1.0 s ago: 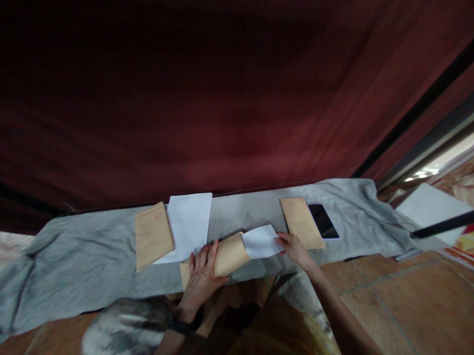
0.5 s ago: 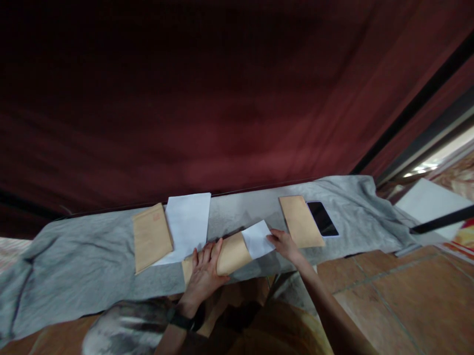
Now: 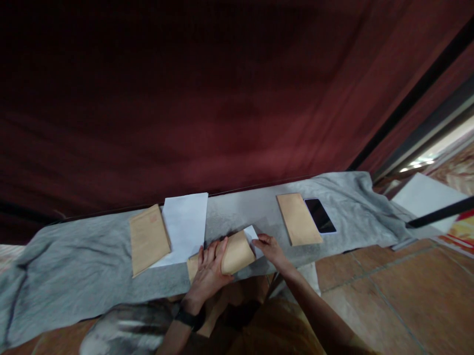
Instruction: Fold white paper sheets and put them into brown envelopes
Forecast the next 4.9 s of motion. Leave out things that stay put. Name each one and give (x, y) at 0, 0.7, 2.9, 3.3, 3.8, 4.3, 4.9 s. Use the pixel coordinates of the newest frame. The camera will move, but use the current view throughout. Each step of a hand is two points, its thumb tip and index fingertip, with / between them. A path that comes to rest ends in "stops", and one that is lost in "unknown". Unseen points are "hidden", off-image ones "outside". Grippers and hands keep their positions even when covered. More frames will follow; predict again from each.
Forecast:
brown envelope: (226, 255) (231, 255) (239, 231) stops
left hand: (229, 272)/(227, 240) (235, 272)/(235, 241) (240, 243)/(237, 236) (230, 239)/(229, 225) (251, 220)/(249, 207) (252, 226)/(251, 213) (253, 253)/(253, 236)
right hand: (254, 240)/(252, 244) (254, 250)/(252, 251) (263, 244)/(260, 243) (256, 248)/(248, 241) (251, 249)/(244, 242) (251, 250)/(244, 242) (252, 236)/(246, 228)

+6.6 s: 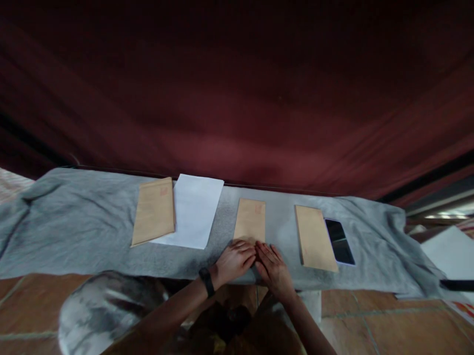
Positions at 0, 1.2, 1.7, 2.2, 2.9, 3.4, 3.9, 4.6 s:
left hand: (255, 256)/(258, 256) (260, 232)/(264, 220) (256, 252)/(259, 235) (250, 249)/(258, 237) (264, 240)/(264, 223) (257, 224)/(254, 208) (254, 246)/(256, 228) (251, 276)/(252, 251)
right hand: (258, 264)/(254, 247) (260, 259)/(254, 249) (260, 258)/(255, 248) (247, 272)/(250, 252) (253, 274)/(257, 254) (253, 273)/(256, 253) (254, 273)/(257, 254) (253, 276)/(252, 257)

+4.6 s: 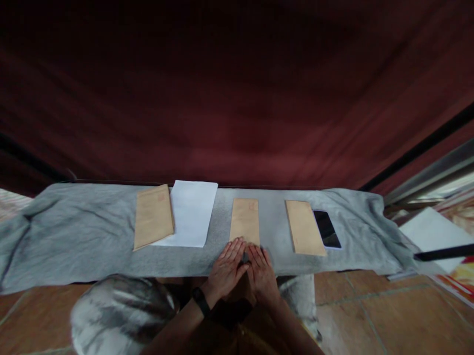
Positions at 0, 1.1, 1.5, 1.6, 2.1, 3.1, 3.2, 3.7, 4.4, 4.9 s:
left hand: (248, 267)/(247, 244) (252, 219)/(249, 207) (240, 219)/(236, 208) (237, 222)/(234, 211) (235, 243)/(231, 236) (237, 248)/(239, 230) (231, 248)/(236, 233) (247, 265)/(251, 248) (249, 272)/(254, 251) (247, 277)/(251, 258)

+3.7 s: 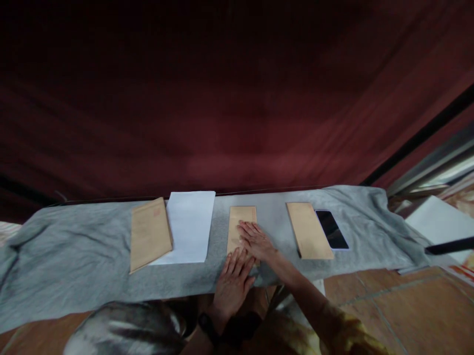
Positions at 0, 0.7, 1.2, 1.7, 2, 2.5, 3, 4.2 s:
left hand: (252, 278)/(255, 258) (255, 285)/(259, 262) (254, 291)/(256, 269) (244, 274)/(250, 261) (252, 252)/(255, 237) (257, 227)/(254, 213) (249, 242)/(245, 226) (234, 253)/(230, 248)
right hand: (243, 240)/(238, 229) (241, 229)/(240, 215) (246, 260)/(241, 243) (251, 281)/(247, 259) (251, 283)/(247, 263) (251, 281)/(245, 260) (251, 282)/(246, 261) (256, 279)/(256, 259)

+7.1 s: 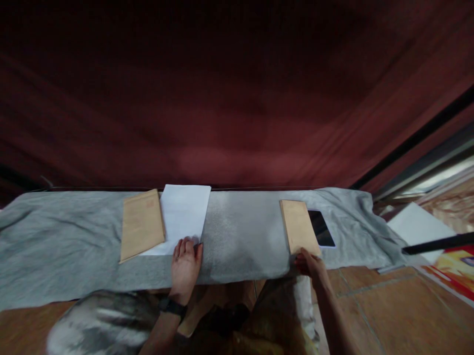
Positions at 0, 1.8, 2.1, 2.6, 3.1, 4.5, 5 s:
white paper sheet: (182, 220) (246, 231) stops
left hand: (200, 247)/(196, 241) (248, 261)/(248, 248) (241, 257)/(238, 241) (239, 241)/(239, 225) (232, 235)/(227, 222) (243, 256)/(240, 238) (227, 271)/(231, 256)
right hand: (299, 247)/(299, 258) (271, 245)/(267, 249) (272, 243)/(273, 234) (240, 236)/(240, 223) (262, 234)/(270, 223) (253, 252)/(257, 235) (265, 260)/(271, 243)

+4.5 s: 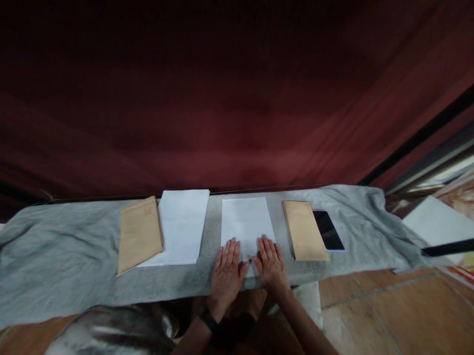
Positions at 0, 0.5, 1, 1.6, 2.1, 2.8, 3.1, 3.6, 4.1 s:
white paper sheet: (247, 236) (248, 236) (247, 237) (247, 238) (246, 255) (242, 236) stops
left hand: (244, 264)/(240, 245) (228, 281)/(232, 264) (222, 286)/(237, 270) (229, 270)/(229, 261) (222, 299)/(225, 287) (219, 252)/(215, 238) (218, 252)/(215, 236) (240, 246)/(241, 229) (236, 239)/(233, 225)
right hand: (255, 259)/(258, 241) (268, 269)/(273, 249) (268, 273)/(273, 253) (270, 278)/(271, 259) (283, 275)/(281, 253) (271, 244)/(270, 236) (270, 244)/(269, 232) (251, 236)/(251, 224) (244, 232)/(245, 219)

